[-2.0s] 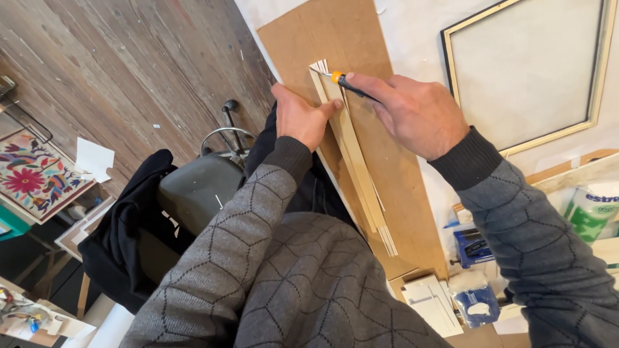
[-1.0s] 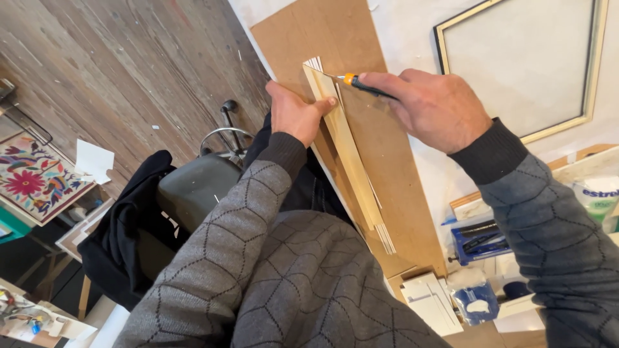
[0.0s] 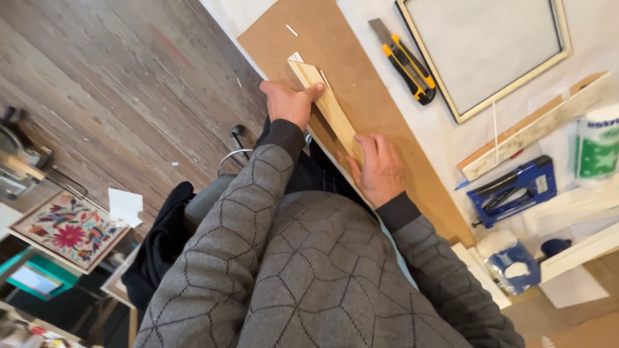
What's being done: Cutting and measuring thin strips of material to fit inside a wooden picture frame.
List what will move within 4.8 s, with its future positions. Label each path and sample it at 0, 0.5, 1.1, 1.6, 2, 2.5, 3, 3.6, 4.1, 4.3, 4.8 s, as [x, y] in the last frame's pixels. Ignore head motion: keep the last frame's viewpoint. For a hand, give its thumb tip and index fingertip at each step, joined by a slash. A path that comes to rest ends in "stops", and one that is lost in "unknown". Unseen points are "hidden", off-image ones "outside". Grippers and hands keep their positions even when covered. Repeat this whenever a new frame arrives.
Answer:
mitered wooden moulding piece: [339, 124] [358, 147] [373, 159] stops
bundle of thin white strips: [325, 79] [325, 79] [324, 141] [324, 140] [326, 142] [328, 142] [327, 143] [329, 148] [335, 153] [335, 153] [332, 141]
small white strip offcuts: [292, 31] [292, 31] [292, 31] [292, 31] [259, 44] hidden hidden [221, 30] stops
left hand: [321, 87]/[282, 86] [261, 100]/[240, 76] [255, 70]/[269, 68] [240, 59]/[238, 54] [239, 45]/[251, 31] [235, 56]/[251, 53] [227, 52]/[240, 47] [266, 90]/[272, 76] [282, 84]/[294, 77] [271, 77]/[273, 66] [277, 92]/[283, 74]
right hand: [350, 160]/[359, 139] [378, 166]/[390, 153] [321, 158]/[327, 149] [321, 152]/[326, 151] [326, 153]/[332, 155] [326, 152]/[333, 152] [325, 151]/[336, 147] [333, 148]/[337, 147] [366, 116]/[373, 113] [341, 127]/[347, 126] [315, 145]/[336, 132]

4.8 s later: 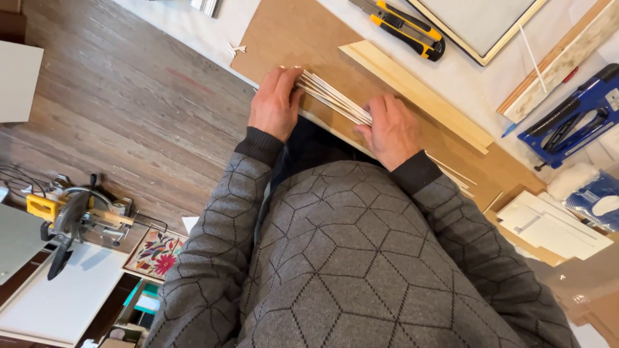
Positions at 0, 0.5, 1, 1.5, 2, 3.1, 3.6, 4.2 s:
bundle of thin white strips: [366, 118] [358, 118] [354, 116] [341, 105] [365, 115] stops
single thin white strip: hidden hidden hidden [332, 107] [332, 85] [482, 60] [488, 45] [526, 35]
left hand: [300, 90]/[298, 70] [256, 67]/[247, 51] [264, 72]/[264, 60] [253, 62]/[247, 57] outside outside outside outside
right hand: [354, 129]/[370, 109] [361, 123]/[367, 121] [351, 117]/[357, 115] [335, 116]/[344, 115] [344, 102]/[351, 95] [495, 65]/[491, 68] [496, 55]/[496, 59] [516, 53]/[517, 50]

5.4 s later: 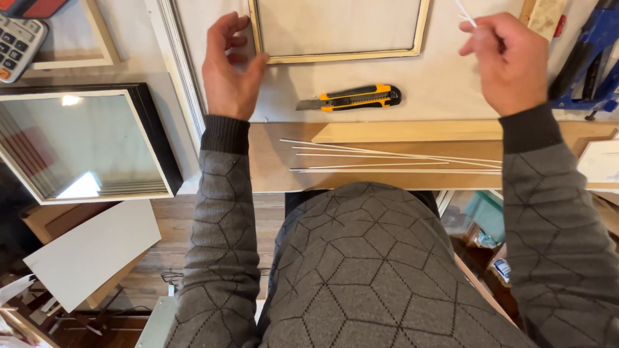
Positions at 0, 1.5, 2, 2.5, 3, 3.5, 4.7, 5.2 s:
single thin white strip: [470, 18] [419, 54] [420, 57] [418, 59] [418, 54] [419, 53] [428, 53] [429, 54]
blue pen with red topper: [559, 29] [559, 29] [543, 56] [528, 82] [515, 105] [540, 95] [447, 102] [444, 104]
left hand: [262, 57]/[235, 15] [331, 70]/[334, 54] [396, 65]/[407, 51] [396, 67]/[407, 58] [401, 60]/[408, 51] [403, 59]/[410, 50] [398, 64]/[412, 48] [397, 67]/[410, 50]
right hand: [475, 30]/[468, 31] [436, 56]/[448, 57] [426, 58]/[437, 62] [511, 50]/[517, 52] [534, 96]/[537, 90] [523, 125]/[534, 122] [423, 63]/[435, 62] [422, 64]/[434, 63]

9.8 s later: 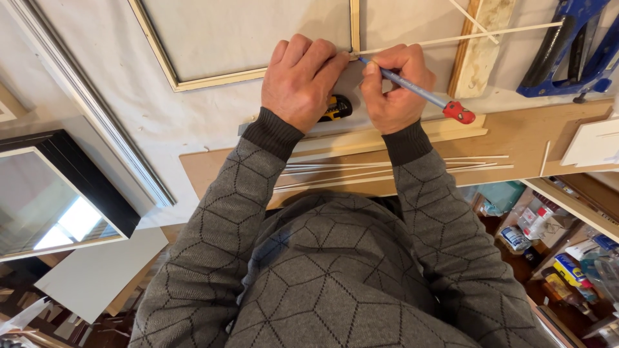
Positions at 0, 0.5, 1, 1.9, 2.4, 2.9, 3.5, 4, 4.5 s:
single thin white strip: [366, 52] [366, 53] [366, 52] [366, 52] [366, 54] [365, 55] [357, 107] [315, 230] [320, 226]
blue pen with red topper: [416, 89] [410, 89] [414, 90] [436, 87] [443, 85] [445, 73] [445, 119] [473, 136] [398, 207]
left hand: [336, 75]/[344, 54] [335, 75]/[344, 54] [335, 73]/[345, 52] [336, 73]/[344, 54] [338, 70]/[344, 57] [336, 71]/[344, 60] [337, 109]/[342, 98] [288, 238]/[288, 231] [304, 229]/[306, 218]
right hand: [370, 62]/[383, 64] [365, 61]/[379, 62] [368, 63]/[383, 63] [385, 70]/[391, 72] [395, 70]/[395, 77] [432, 62]/[436, 64] [431, 101]/[443, 95] [472, 122]/[485, 121] [396, 194]/[406, 184]

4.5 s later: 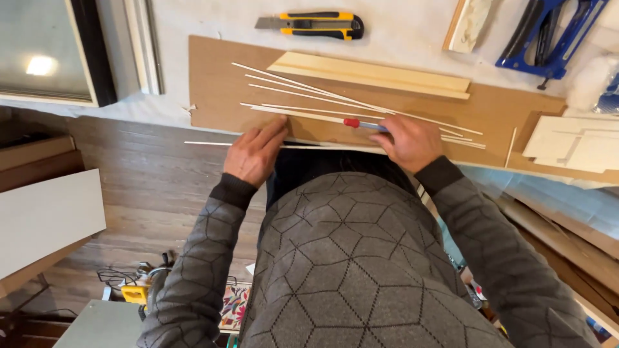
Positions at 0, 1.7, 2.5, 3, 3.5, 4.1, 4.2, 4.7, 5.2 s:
yellow and black utility knife: [313, 25] [303, 31] [318, 155] [322, 153] [307, 149] [304, 144] stops
single thin white strip: [293, 147] [285, 124] [291, 120] stops
blue pen with red topper: [379, 127] [435, 108] stops
left hand: [276, 143]/[284, 130] [281, 128]/[279, 122] [272, 127]/[279, 116] stops
right hand: [374, 137]/[386, 130] [321, 49]/[330, 35] [312, 161]/[324, 146] [316, 158]/[329, 146] [301, 155]/[315, 144] [298, 154]/[313, 150] [298, 154]/[313, 151] [299, 152]/[314, 150] [301, 152]/[318, 148]

